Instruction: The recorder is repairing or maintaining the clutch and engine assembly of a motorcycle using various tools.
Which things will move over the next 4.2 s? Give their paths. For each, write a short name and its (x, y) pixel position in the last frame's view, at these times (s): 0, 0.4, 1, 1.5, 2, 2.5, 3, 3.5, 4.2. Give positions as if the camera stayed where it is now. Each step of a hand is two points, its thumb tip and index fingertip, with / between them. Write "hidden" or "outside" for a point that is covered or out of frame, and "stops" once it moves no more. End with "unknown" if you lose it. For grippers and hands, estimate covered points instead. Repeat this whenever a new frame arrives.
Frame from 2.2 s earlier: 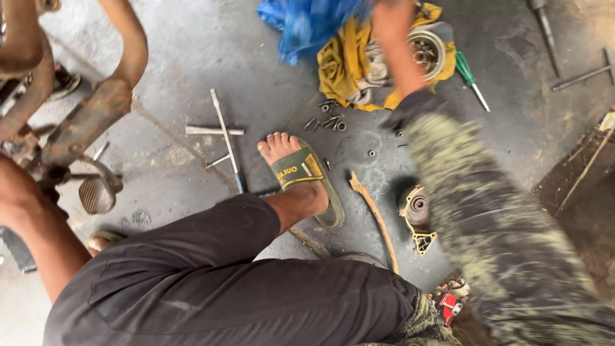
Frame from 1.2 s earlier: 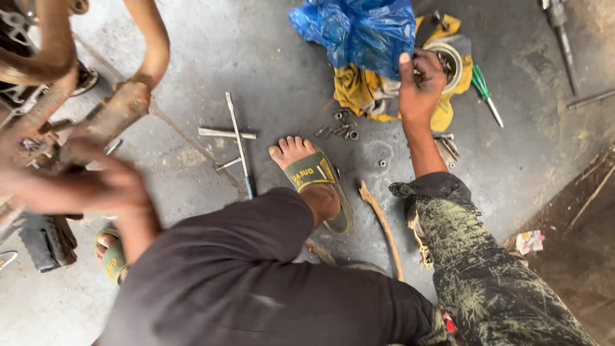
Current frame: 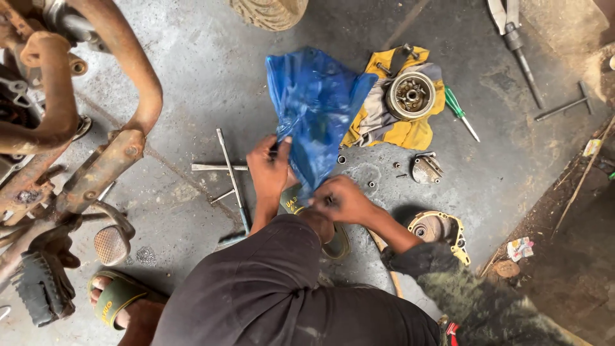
blue plastic bag: (315, 111) (317, 93) (324, 88) (324, 86) (318, 95) (347, 91) (343, 102) (331, 92) (315, 99)
small metal plate with holes: hidden hidden hidden hidden hidden hidden hidden (324, 88) (328, 110)
left hand: (292, 142)/(285, 140) (256, 124)/(256, 124) (254, 117)/(254, 128) (242, 116)/(249, 122) (241, 130)/(245, 133) (283, 138)/(280, 130) (282, 144)/(281, 141) (274, 140)/(270, 132) (274, 137)/(270, 131)
right hand: (317, 206)/(314, 204) (387, 133)/(384, 131) (349, 98)/(356, 90) (336, 106)/(349, 77) (335, 130)/(335, 63) (357, 124)/(372, 54) (332, 103)/(326, 87) (326, 83)/(322, 71) (340, 108)/(336, 103)

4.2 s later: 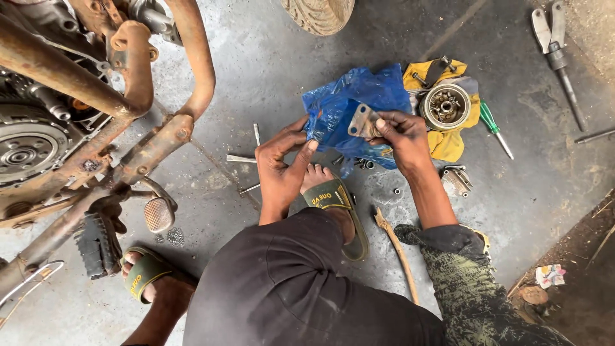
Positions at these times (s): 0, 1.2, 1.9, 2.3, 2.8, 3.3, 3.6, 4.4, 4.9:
blue plastic bag: (354, 111) (345, 126) (347, 124) (350, 125) (353, 122) (358, 124) (354, 126) (368, 121) (368, 121)
left hand: (316, 143)/(313, 138) (245, 169)/(243, 164) (257, 166)/(253, 158) (256, 164)/(253, 156) (256, 165)/(253, 157) (257, 165)/(256, 158) (262, 166)/(262, 158) stops
right hand: (378, 121)/(373, 116) (454, 129)/(457, 123) (439, 116)/(439, 109) (488, 97)/(486, 96) (478, 106)/(476, 101) (456, 110)/(466, 110) (444, 124)/(456, 122) (454, 91)/(458, 96) (452, 118)/(448, 105)

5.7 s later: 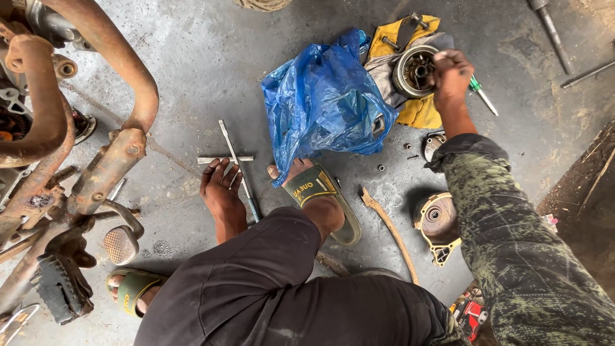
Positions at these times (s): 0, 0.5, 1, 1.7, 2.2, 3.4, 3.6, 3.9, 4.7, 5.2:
left hand: (218, 169)/(218, 162) (221, 168)/(221, 161) (227, 166)/(228, 159) (222, 166)/(223, 161) (227, 164)/(228, 160) (233, 166)/(232, 158) (231, 166)/(230, 158) (226, 158)/(224, 151) (222, 162)/(221, 156) (223, 163)/(220, 157)
right hand: (436, 55)/(440, 54) (419, 58)/(426, 55) (411, 55)/(418, 54) (448, 49)/(443, 49) (429, 48)/(431, 42) (414, 46)/(426, 40) (411, 49)/(432, 42) (406, 49)/(423, 47) (401, 66)/(411, 59) (402, 70)/(409, 70)

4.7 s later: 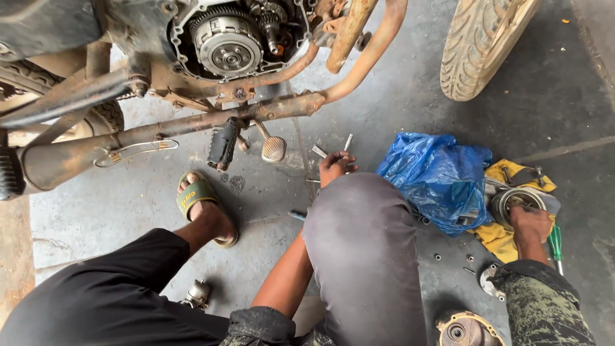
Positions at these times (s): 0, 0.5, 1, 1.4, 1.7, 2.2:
handful of small bolts: hidden hidden (530, 231) (543, 250) (553, 250) (541, 254)
right hand: (515, 206)/(525, 208) (514, 209)/(517, 214) (539, 231)/(535, 226) (564, 252)/(554, 235) (585, 263)/(567, 233) (568, 260)/(553, 233)

